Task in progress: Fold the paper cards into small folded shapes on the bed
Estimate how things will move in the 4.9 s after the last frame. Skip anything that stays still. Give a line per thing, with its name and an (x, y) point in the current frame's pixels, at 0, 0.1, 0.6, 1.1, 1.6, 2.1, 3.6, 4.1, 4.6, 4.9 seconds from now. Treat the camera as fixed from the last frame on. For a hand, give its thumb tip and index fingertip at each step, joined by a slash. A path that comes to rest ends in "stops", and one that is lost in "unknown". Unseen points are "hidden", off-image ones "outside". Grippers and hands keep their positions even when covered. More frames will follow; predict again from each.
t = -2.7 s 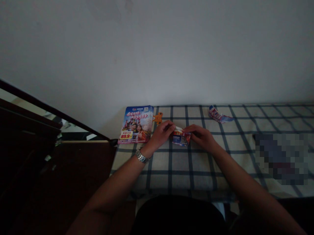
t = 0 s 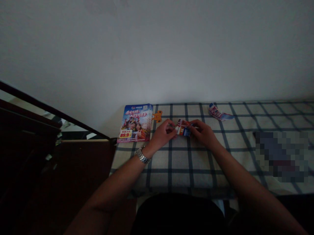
left hand: (178, 130)/(174, 127) (178, 131)/(176, 128) (181, 135)/(183, 126) (181, 133)/(180, 128) stops
right hand: (189, 127)/(188, 126) (189, 127)/(188, 126) (187, 129)/(186, 128) (187, 128)/(188, 125) (183, 132)/(184, 123) (184, 131)/(182, 124) (183, 133)/(178, 128) stops

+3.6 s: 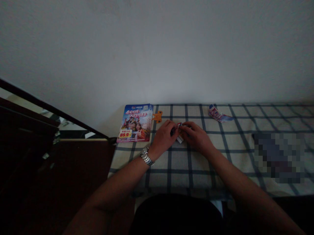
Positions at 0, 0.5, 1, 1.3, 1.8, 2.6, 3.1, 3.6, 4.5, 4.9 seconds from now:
right hand: (182, 133)/(178, 129) (182, 133)/(178, 128) (182, 133)/(179, 128) (182, 133)/(179, 126) (186, 131)/(182, 128) (185, 131)/(183, 127) (183, 132)/(184, 128) (183, 132)/(183, 130) stops

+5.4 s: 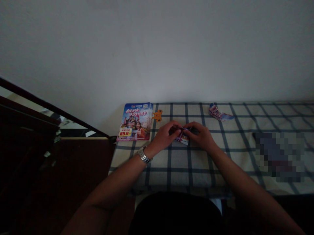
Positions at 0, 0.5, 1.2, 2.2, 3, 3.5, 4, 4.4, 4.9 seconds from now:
colorful folded paper flyer: (182, 135) (182, 133) (182, 128) (180, 123) (181, 130) stops
left hand: (181, 131)/(181, 129) (180, 130)/(182, 122) (186, 139)/(184, 122) (176, 126)/(174, 115) (179, 131)/(178, 123) (181, 133)/(181, 125) (179, 131)/(180, 125) (178, 129)/(178, 126) (176, 129)/(176, 128)
right hand: (184, 131)/(184, 129) (186, 129)/(187, 129) (189, 126)/(188, 127) (186, 131)/(186, 124) (187, 128)/(187, 127) (185, 128)/(186, 127) (183, 132)/(182, 126) (183, 131)/(182, 126) (185, 131)/(180, 126)

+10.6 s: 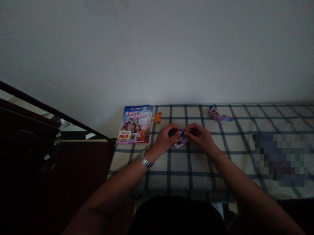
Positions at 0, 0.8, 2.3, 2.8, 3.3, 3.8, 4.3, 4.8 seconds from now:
colorful folded paper flyer: (180, 138) (181, 140) (181, 131) (182, 130) (181, 130) (181, 132) stops

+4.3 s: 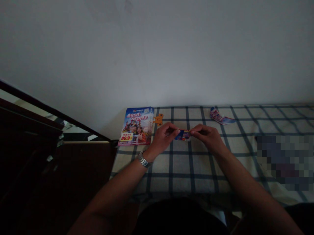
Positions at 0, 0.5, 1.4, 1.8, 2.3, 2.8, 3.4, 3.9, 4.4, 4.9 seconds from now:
colorful folded paper flyer: (183, 134) (183, 136) (183, 139) (183, 139) (183, 142) (182, 144) (181, 142) (181, 142) (182, 141) (182, 143)
left hand: (180, 131)/(177, 132) (180, 130)/(177, 131) (182, 134)/(180, 135) (181, 133)/(179, 134) (182, 135)/(180, 136) (183, 137)/(182, 137) (181, 136)/(180, 136) (181, 136)/(180, 136) (181, 134)/(179, 135) (181, 137)/(180, 137)
right hand: (191, 133)/(191, 134) (190, 132)/(190, 131) (189, 133)/(190, 136) (188, 133)/(186, 135) (187, 134)/(184, 136) (186, 136)/(188, 144) (186, 135)/(187, 136) (187, 134)/(188, 136) (186, 134)/(187, 135) (185, 136)/(186, 138)

